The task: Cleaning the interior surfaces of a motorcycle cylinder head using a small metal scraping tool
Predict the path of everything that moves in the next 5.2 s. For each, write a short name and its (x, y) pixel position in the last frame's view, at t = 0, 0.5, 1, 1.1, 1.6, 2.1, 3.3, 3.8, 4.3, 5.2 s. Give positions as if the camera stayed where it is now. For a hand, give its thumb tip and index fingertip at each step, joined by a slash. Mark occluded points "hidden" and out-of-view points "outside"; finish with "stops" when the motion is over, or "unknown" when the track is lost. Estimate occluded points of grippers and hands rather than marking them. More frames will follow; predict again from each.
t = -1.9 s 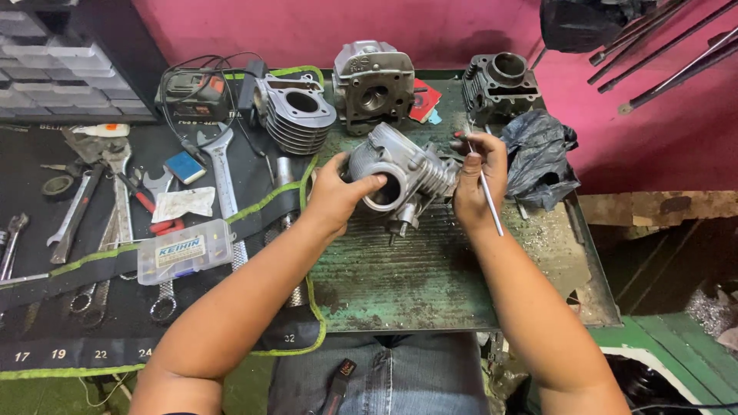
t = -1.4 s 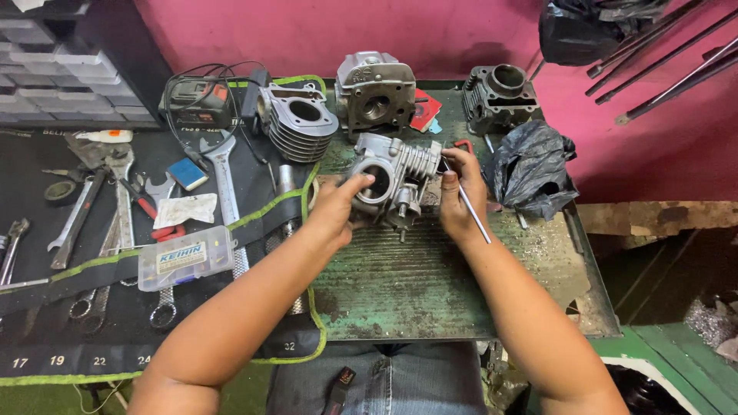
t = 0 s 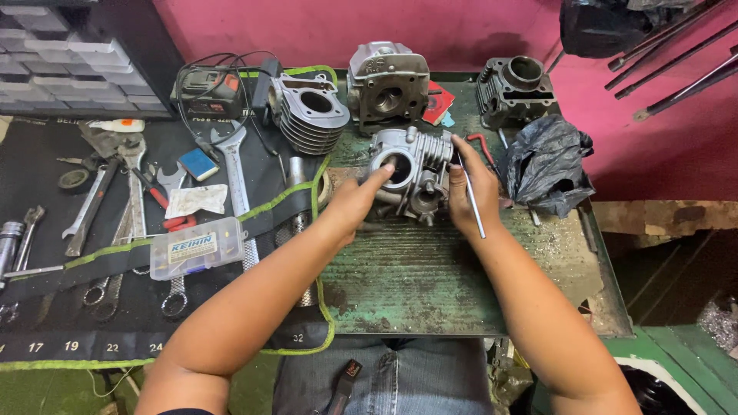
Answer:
silver cylinder head with textured cover: (409, 173) (412, 173) (399, 165) (406, 163) (420, 162) (424, 175) (425, 191) (425, 194) (420, 195) (418, 189)
thin long-handled scraping tool: (470, 194) (476, 192) (470, 200) (476, 197) (489, 175) (495, 171) (495, 167) (494, 168) (522, 179) (509, 188)
left hand: (391, 169)/(372, 192) (397, 171)/(391, 194) (380, 162)/(392, 185) (379, 161)/(394, 186) (397, 182)/(407, 192) (418, 231)/(418, 224) (425, 227)/(411, 229) (412, 260)/(431, 163) (400, 241)/(420, 169) (406, 233)/(416, 159)
right hand: (457, 167)/(453, 137) (463, 157)/(452, 128) (455, 165)/(439, 140) (461, 162)/(448, 138) (484, 144)/(472, 126) (481, 143)/(471, 126) (466, 153)/(452, 149) (465, 152)/(450, 149) (494, 150)/(473, 140) (466, 180)/(459, 176)

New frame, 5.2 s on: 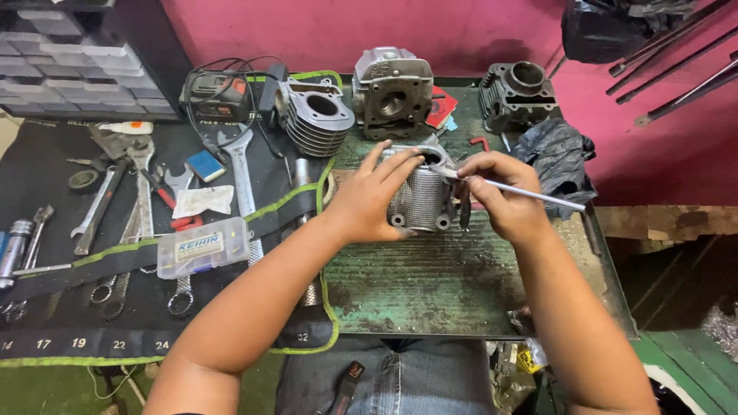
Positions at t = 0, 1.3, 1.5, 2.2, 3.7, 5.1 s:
thin long-handled scraping tool: (510, 188) (508, 234) (508, 236) (500, 242) (499, 246) (505, 245)
left hand: (408, 233)/(418, 160) (409, 238)/(432, 168) (412, 239)/(433, 169) (411, 239)/(430, 165) (413, 239)/(429, 163) (414, 235)/(427, 159)
right hand: (468, 179)/(460, 176) (466, 216)/(464, 218) (465, 220)/(462, 223) (456, 226)/(457, 231) (457, 230)/(457, 234) (462, 232)/(460, 234)

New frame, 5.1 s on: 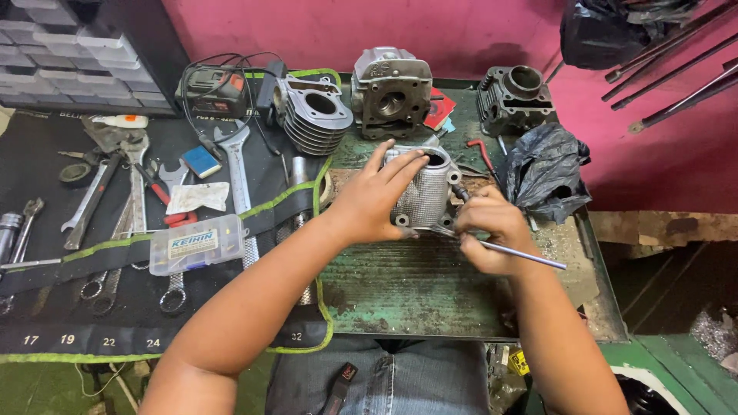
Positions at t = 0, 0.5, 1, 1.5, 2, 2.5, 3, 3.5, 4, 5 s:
thin long-handled scraping tool: (499, 248) (484, 245) (463, 258) (461, 251) (459, 254) (465, 245) (470, 248) (465, 259) (454, 271) (452, 268)
right hand: (457, 234)/(455, 236) (448, 229)/(441, 224) (426, 233)/(428, 229) (431, 227)/(434, 220) (422, 228)/(428, 220) (436, 222)/(432, 208) (438, 224)/(435, 209) (425, 233)/(424, 230) (411, 250)/(414, 249) (415, 246)/(416, 247)

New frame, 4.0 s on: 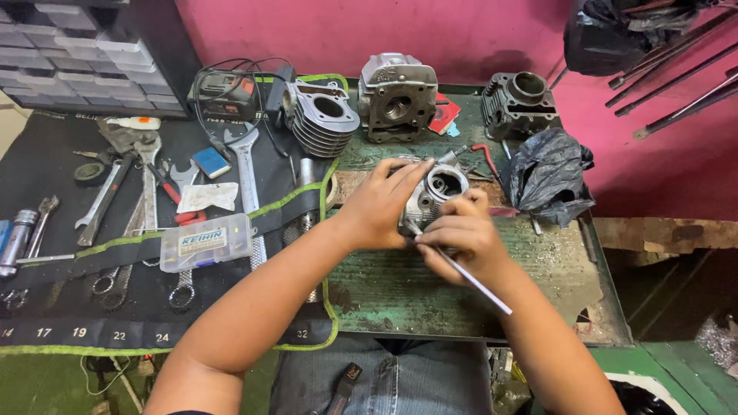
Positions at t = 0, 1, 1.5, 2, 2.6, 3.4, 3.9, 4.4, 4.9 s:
thin long-handled scraping tool: (459, 267) (457, 264) (466, 257) (468, 252) (462, 254) (462, 255) (468, 257) (455, 261) (448, 265)
left hand: (415, 242)/(428, 164) (420, 243)/(423, 161) (428, 250)/(426, 166) (429, 252)/(430, 166) (427, 251)/(428, 167) (427, 251)/(427, 166) (428, 248)/(429, 167) (412, 238)/(425, 170) (414, 236)/(422, 167)
right hand: (417, 247)/(420, 246) (420, 243)/(422, 244) (429, 238)/(421, 238) (432, 231)/(425, 233) (430, 233)/(421, 235) (433, 235)/(423, 237) (434, 240)/(426, 247) (427, 248)/(420, 244) (421, 249)/(412, 249)

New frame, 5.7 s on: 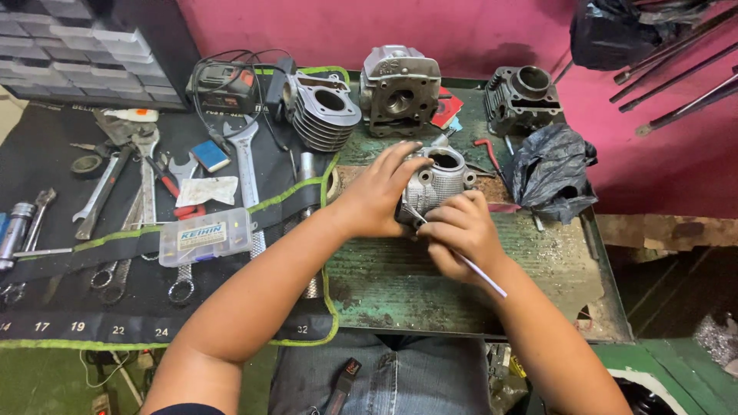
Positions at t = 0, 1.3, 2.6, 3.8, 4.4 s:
silver cylinder head with textured cover: (431, 187) (430, 187) (429, 187) (416, 172) (423, 177)
thin long-handled scraping tool: (455, 252) (453, 260) (468, 253) (482, 200) (491, 204)
left hand: (407, 227)/(426, 160) (403, 226)/(426, 163) (402, 231)/(424, 163) (413, 218)/(389, 179) (407, 219)/(393, 197)
right hand: (429, 240)/(420, 234) (427, 248)/(419, 244) (441, 238)/(431, 236) (460, 185)/(473, 174) (472, 184)/(478, 177)

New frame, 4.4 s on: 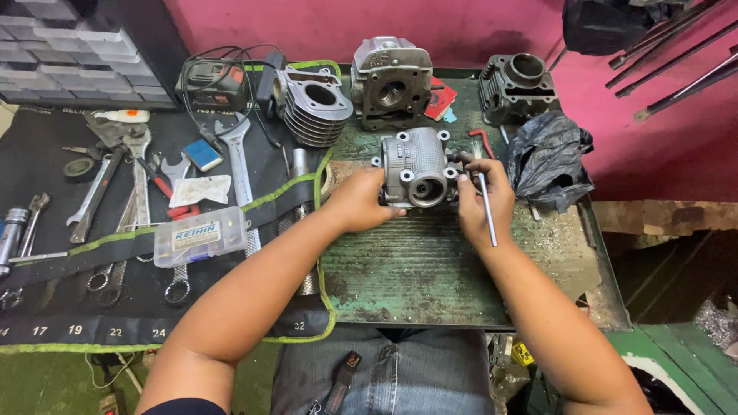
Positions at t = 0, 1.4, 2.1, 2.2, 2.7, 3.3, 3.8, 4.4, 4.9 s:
thin long-handled scraping tool: (484, 194) (427, 230) (440, 224) (442, 226) (431, 236) (452, 229) (473, 217) (458, 231) (459, 233)
left hand: (400, 212)/(386, 191) (377, 218)/(405, 155) (380, 213)/(406, 153) (381, 212)/(407, 152) (384, 215)/(407, 153) (392, 214)/(401, 151) (394, 212)/(400, 159) (396, 223)/(411, 164) (396, 224)/(412, 166)
right hand: (465, 175)/(470, 167) (409, 220)/(403, 216) (422, 217)/(419, 213) (419, 217)/(416, 214) (413, 225)/(405, 219) (428, 221)/(425, 215) (442, 209)/(442, 207) (430, 219)/(433, 214) (434, 220)/(432, 214)

